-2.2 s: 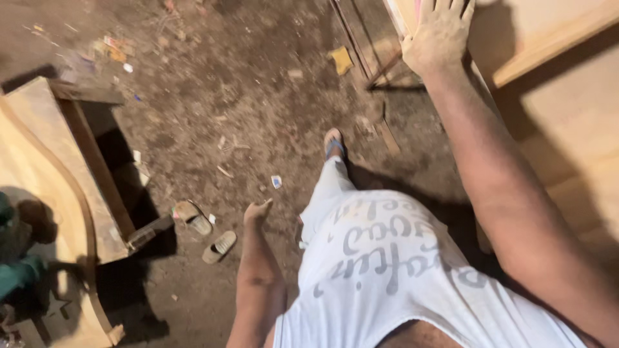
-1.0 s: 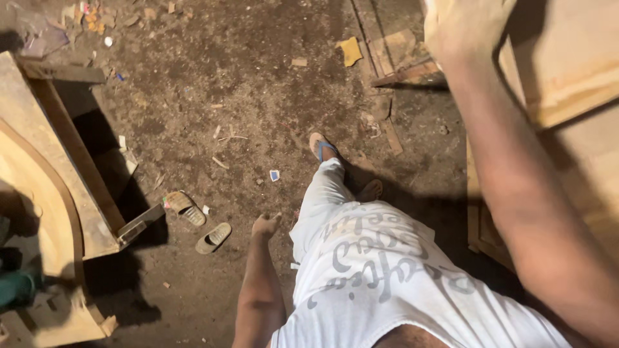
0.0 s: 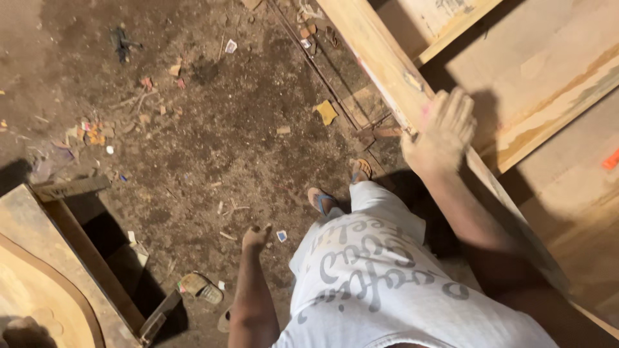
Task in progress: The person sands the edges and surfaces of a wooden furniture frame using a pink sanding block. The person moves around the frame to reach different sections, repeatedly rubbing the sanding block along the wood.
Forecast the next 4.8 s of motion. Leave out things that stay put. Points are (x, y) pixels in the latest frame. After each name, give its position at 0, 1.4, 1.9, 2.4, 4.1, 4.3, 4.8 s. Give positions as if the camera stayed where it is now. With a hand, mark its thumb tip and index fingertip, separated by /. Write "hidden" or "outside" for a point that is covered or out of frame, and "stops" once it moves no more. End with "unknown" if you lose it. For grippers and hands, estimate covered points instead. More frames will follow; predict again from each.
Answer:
pink sandpaper pad: (428, 112) (419, 125) (389, 75) (360, 27) (427, 149) (476, 213) (402, 118)
left hand: (276, 222)/(260, 225) (263, 190)/(253, 193) (267, 218)/(258, 229) (267, 225)/(255, 234) (272, 216)/(258, 220) (276, 216)/(263, 216) (266, 222)/(257, 222)

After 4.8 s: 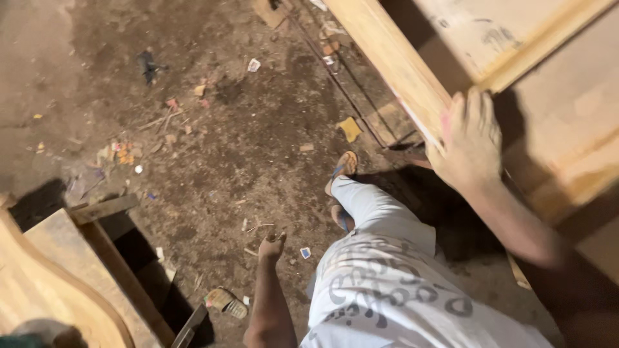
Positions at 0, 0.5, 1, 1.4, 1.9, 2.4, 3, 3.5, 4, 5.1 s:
pink sandpaper pad: (448, 123) (429, 101) (410, 79) (341, 19) outside (311, 65) (457, 233) (347, 43) (332, 48) (366, 123)
left hand: (290, 229)/(280, 228) (295, 233)/(289, 241) (264, 175)/(246, 182) (256, 114)/(244, 107) (176, 194)/(165, 199) (227, 167)/(215, 165) (242, 173)/(233, 173) (217, 209)/(207, 214) (227, 139)/(215, 139) (249, 151)/(237, 141)
right hand: (431, 142)/(465, 93) outside (395, 97)/(422, 43) (391, 158)/(423, 133) outside (307, 94)/(324, 45) (442, 230)/(478, 222) (295, 26)/(314, 6) (299, 35)/outside (348, 121)/(373, 99)

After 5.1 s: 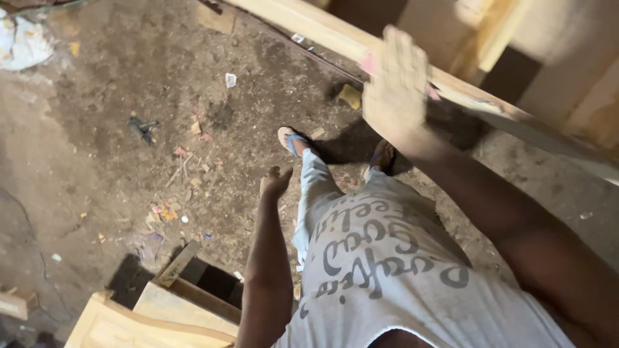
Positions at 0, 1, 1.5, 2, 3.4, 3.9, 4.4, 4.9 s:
pink sandpaper pad: (395, 76) (440, 51) outside (589, 87) (470, 43) (537, 66) (478, 47) (422, 28)
left hand: (292, 169)/(276, 167) (290, 141)/(273, 141) (291, 151)/(277, 157) (397, 90)/(392, 61) (362, 36)/outside outside (313, 2)/outside (344, 9)/outside
right hand: (374, 86)/(388, 47) (422, 57)/(434, 9) (361, 11)/outside (574, 98)/(601, 58) (451, 49)/(466, 16) (509, 51)/(528, 27) (554, 100)/(602, 69) (380, 58)/outside

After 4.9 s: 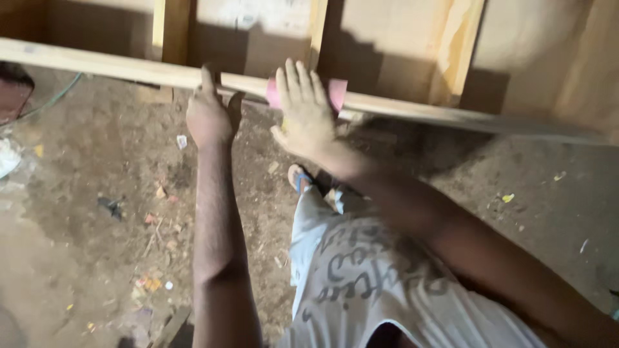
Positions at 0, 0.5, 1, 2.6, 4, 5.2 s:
pink sandpaper pad: (308, 95) (367, 101) (432, 109) hidden (246, 164) (278, 148)
left hand: (239, 97)/(210, 70) (243, 94)/(195, 61) (209, 93)/(172, 65) (339, 156)/(300, 116) (211, 158)/(225, 134) (242, 133)/(261, 108)
right hand: (282, 128)/(294, 75) (468, 103)/(517, 61) (406, 113)/(433, 69) unknown

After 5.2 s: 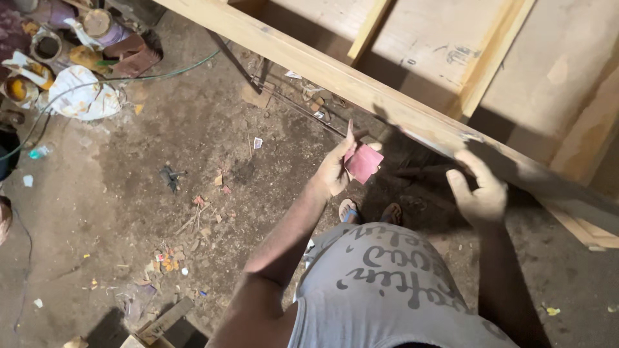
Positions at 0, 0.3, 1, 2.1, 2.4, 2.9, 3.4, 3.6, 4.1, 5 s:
pink sandpaper pad: (362, 161) (348, 137) (269, 105) (239, 200) (237, 191) (240, 177) (243, 187) (240, 189) (243, 176) (244, 174)
left hand: (346, 136)/(361, 129) (308, 114)/(357, 112) (287, 109)/(273, 102) (252, 193)/(238, 204) (250, 186)/(238, 197) (254, 173)/(243, 178) (256, 184)/(242, 192) (255, 188)/(235, 197) (256, 173)/(244, 175) (259, 172)/(247, 175)
right hand: (450, 173)/(459, 154) (439, 152)/(446, 134) (366, 44)/(366, 25) (330, 2)/outside outside outside outside (235, 1)/outside (229, 32)/outside (233, 19)/outside

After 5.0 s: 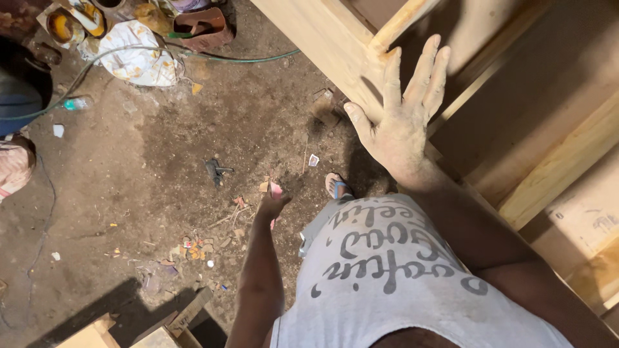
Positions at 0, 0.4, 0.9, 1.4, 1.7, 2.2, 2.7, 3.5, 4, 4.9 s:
left hand: (293, 199)/(277, 192) (288, 199)/(271, 189) (285, 199)/(265, 195) (289, 203)/(268, 204) (288, 200)/(266, 201) (290, 202)/(274, 201) (290, 199)/(265, 197) (288, 200)/(268, 200) (293, 197)/(275, 196) (292, 199)/(275, 200)
right hand: (350, 108)/(399, 56) (382, 103)/(403, 61) (366, 108)/(405, 48) (360, 97)/(390, 34) (342, 98)/(396, 25) (336, 103)/(386, 37) (328, 118)/(341, 66) (350, 94)/(386, 33) (337, 98)/(404, 34) (347, 82)/(407, 28)

